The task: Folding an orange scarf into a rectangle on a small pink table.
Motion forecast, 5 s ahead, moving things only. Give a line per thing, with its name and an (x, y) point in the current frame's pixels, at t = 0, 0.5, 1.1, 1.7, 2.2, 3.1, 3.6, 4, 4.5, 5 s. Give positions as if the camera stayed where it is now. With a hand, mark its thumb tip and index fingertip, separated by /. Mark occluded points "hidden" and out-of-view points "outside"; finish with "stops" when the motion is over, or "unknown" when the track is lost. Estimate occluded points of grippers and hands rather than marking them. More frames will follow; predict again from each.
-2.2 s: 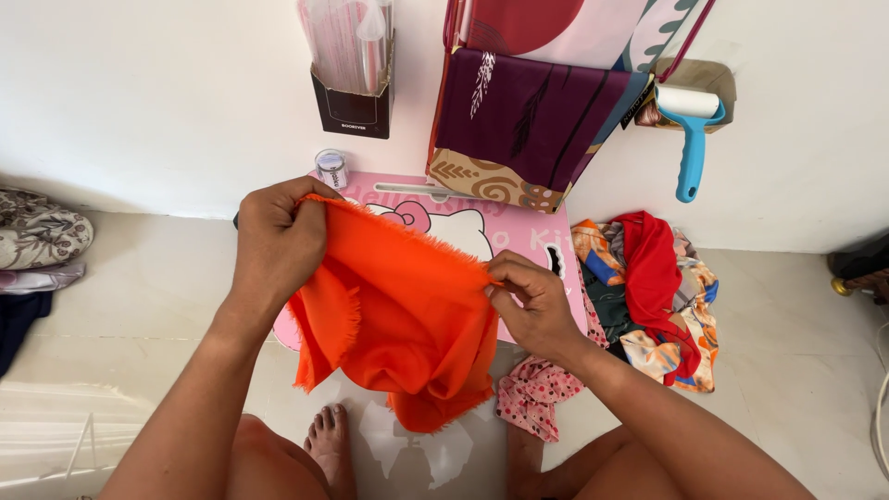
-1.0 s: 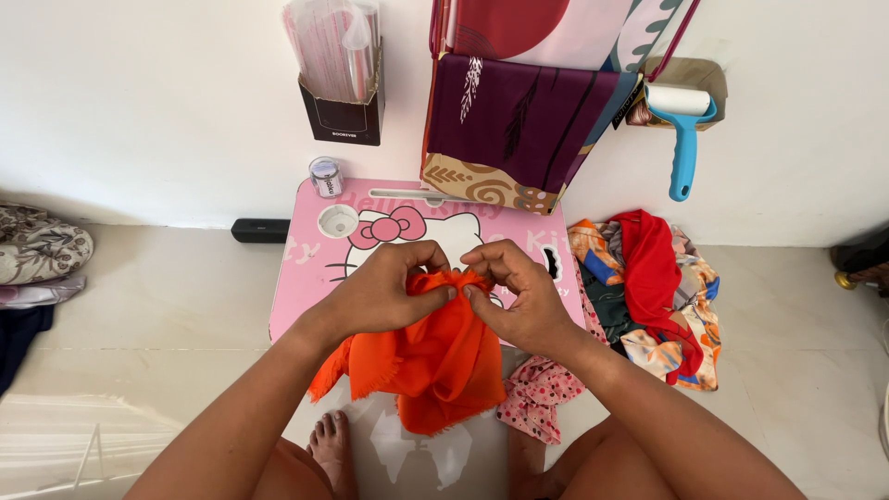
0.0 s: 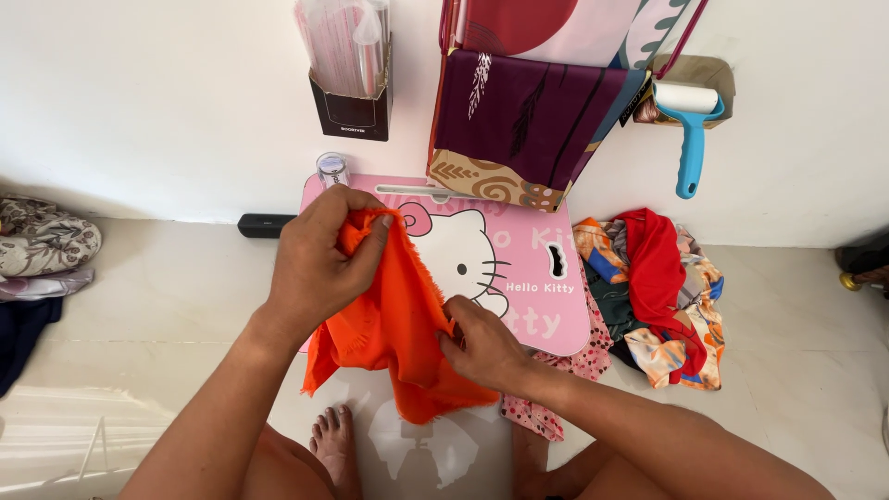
orange scarf with frayed edges: (394, 322) (381, 321) (372, 330) (373, 316) (378, 305) (371, 288) (376, 286) (419, 318) (433, 347) (422, 336)
left hand: (378, 219)/(380, 209) (360, 214)/(352, 211) (330, 204)/(320, 208) (354, 235)/(345, 228) (296, 210)/(285, 209) (243, 175)/(235, 181) (227, 168)/(221, 180) (382, 264)/(387, 237) (467, 297)/(464, 291) (438, 275)/(437, 268)
right hand: (446, 334)/(448, 323) (443, 359)/(447, 372) (440, 412)/(418, 419) (441, 337)/(434, 336) (470, 308)/(469, 311) (495, 292)/(498, 292) (515, 282)/(514, 261) (527, 291)/(519, 244) (489, 292)/(476, 250) (494, 311)/(488, 310)

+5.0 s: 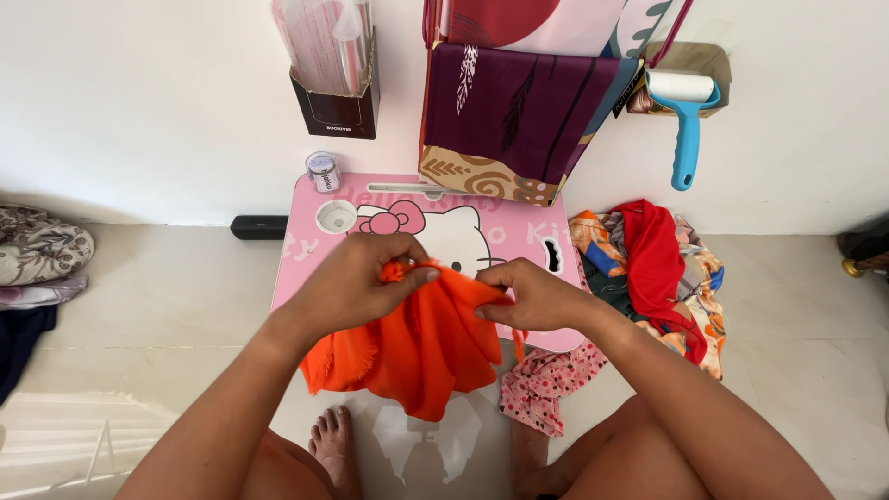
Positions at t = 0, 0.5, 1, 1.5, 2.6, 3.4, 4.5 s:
orange scarf with frayed edges: (414, 337) (401, 306) (400, 305) (394, 306) (399, 309) (406, 309) (445, 309)
left hand: (426, 276)/(425, 269) (355, 235)/(355, 230) (352, 231)/(353, 226) (347, 228)/(346, 223) (353, 234)/(355, 230) (357, 234)/(358, 231) (388, 241)/(382, 242)
right hand: (488, 309)/(482, 308) (511, 269)/(497, 263) (506, 276)/(497, 262) (497, 291)/(491, 285) (501, 283)/(498, 277) (511, 278)/(510, 274) (588, 232)/(590, 205)

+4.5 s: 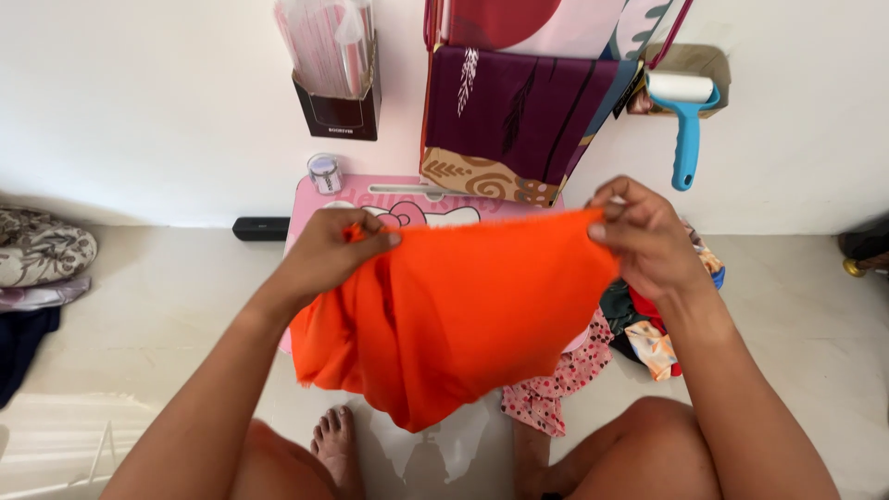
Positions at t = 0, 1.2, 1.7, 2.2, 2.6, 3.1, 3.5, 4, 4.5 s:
orange scarf with frayed edges: (447, 308) (414, 321) (416, 337) (418, 336) (421, 346) (424, 335) (419, 306) (431, 311) (440, 316)
left hand: (391, 241)/(385, 243) (361, 243)/(372, 204) (416, 264)/(435, 204) (447, 283)/(426, 229) (467, 302)/(445, 276) (445, 280)/(448, 276) (236, 191)/(237, 201) (275, 188)/(278, 196) (398, 228)/(400, 224)
right hand: (589, 232)/(591, 205) (478, 252)/(470, 239) (435, 314)/(432, 279) (470, 279)/(465, 270) (481, 268)/(468, 264) (468, 263)/(463, 255) (583, 198)/(586, 182) (582, 201)/(588, 185) (519, 217)/(516, 201)

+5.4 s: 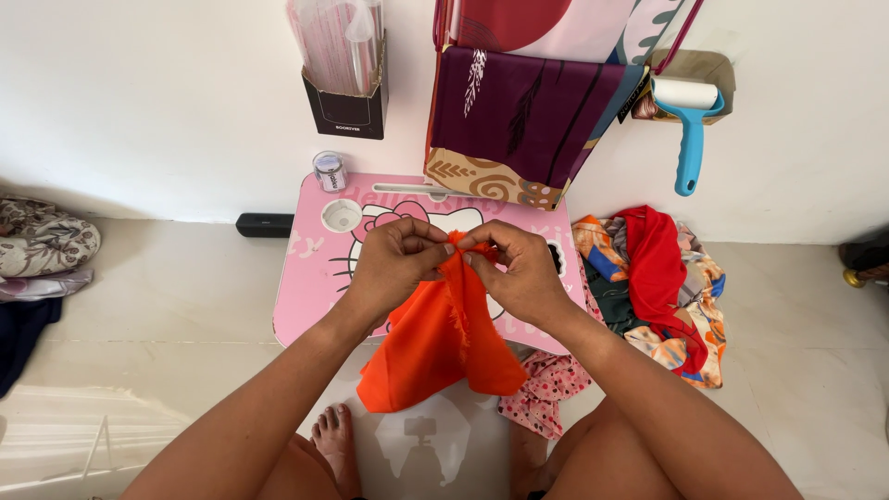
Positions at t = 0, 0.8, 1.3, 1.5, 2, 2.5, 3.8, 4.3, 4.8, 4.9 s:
orange scarf with frayed edges: (442, 337) (438, 336) (439, 340) (440, 341) (444, 349) (446, 354) (493, 323) (442, 290) (431, 302) (430, 305)
left hand: (448, 253)/(447, 241) (435, 244)/(449, 230) (464, 274)/(466, 252) (472, 278)/(473, 256) (497, 288)/(485, 276) (506, 301)/(495, 281) (336, 302)/(325, 288) (205, 223)/(205, 208) (149, 206)/(155, 214) (151, 206)/(155, 213)
right hand: (466, 255)/(458, 245) (459, 258)/(455, 246) (478, 265)/(473, 258) (487, 268)/(482, 261) (509, 274)/(500, 278) (519, 284)/(511, 287) (715, 230)/(716, 225) (697, 223)/(706, 216) (721, 236)/(729, 225) (729, 236)/(734, 226)

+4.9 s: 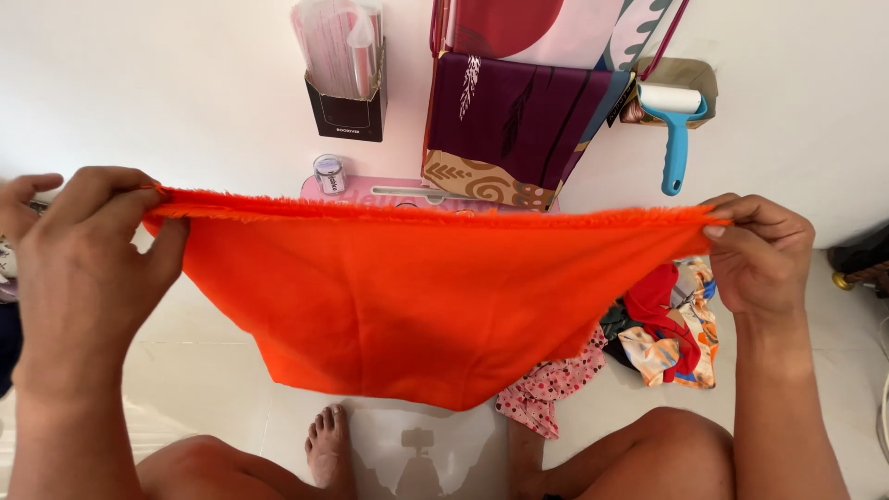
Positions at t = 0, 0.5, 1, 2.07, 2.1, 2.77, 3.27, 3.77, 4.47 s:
orange scarf with frayed edges: (424, 294) (425, 285) (418, 269) (421, 289) (422, 292) (414, 278) (419, 322) (412, 264) (412, 317)
left hand: (158, 198)/(162, 204) (197, 213)/(206, 197) (60, 191)/(75, 168) (171, 203)/(183, 193) (171, 202)/(184, 193) (180, 192)/(161, 163) (209, 192)/(190, 182) (208, 172)/(194, 169) (331, 432)/(321, 397)
right hand: (709, 230)/(712, 220) (673, 212)/(675, 207) (740, 227)/(753, 218) (654, 206)/(664, 196) (650, 209)/(659, 198) (646, 208)/(651, 197) (635, 211)/(642, 199) (623, 194)/(630, 185) (796, 262)/(806, 254)

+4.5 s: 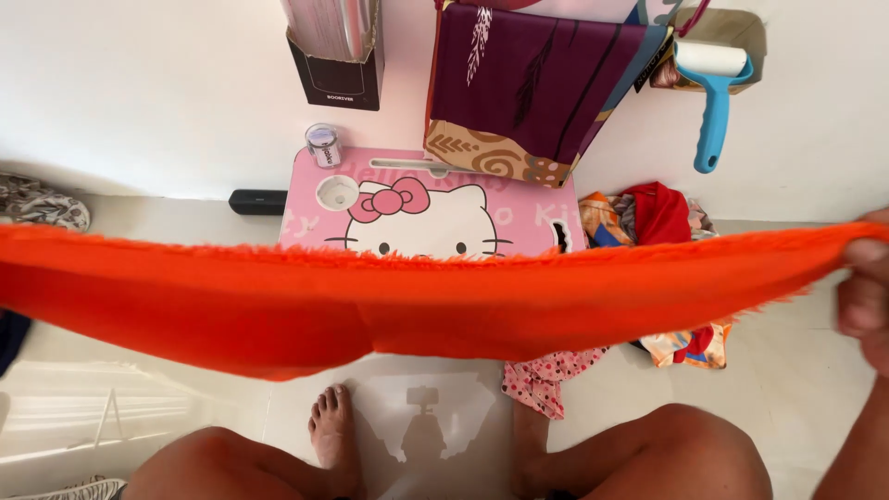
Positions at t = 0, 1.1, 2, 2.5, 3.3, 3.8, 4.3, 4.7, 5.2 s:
orange scarf with frayed edges: (417, 299) (419, 255) (416, 272) (415, 278) (417, 270) (417, 279) stops
left hand: (336, 410)/(325, 376) (312, 209)/(296, 175) (310, 343)/(303, 336) (294, 347)/(289, 343) (302, 361)/(304, 367) (295, 362)/(296, 372) (314, 363)/(311, 369) (319, 364)/(320, 362) (324, 370)/(320, 378)
right hand: (848, 249)/(861, 240) (573, 207)/(576, 187) (536, 359)/(526, 335) (546, 367)/(536, 356) (530, 362)/(531, 349) (558, 364)/(549, 339) (576, 357)/(582, 337) (574, 359)/(584, 353) (575, 354)/(572, 344)

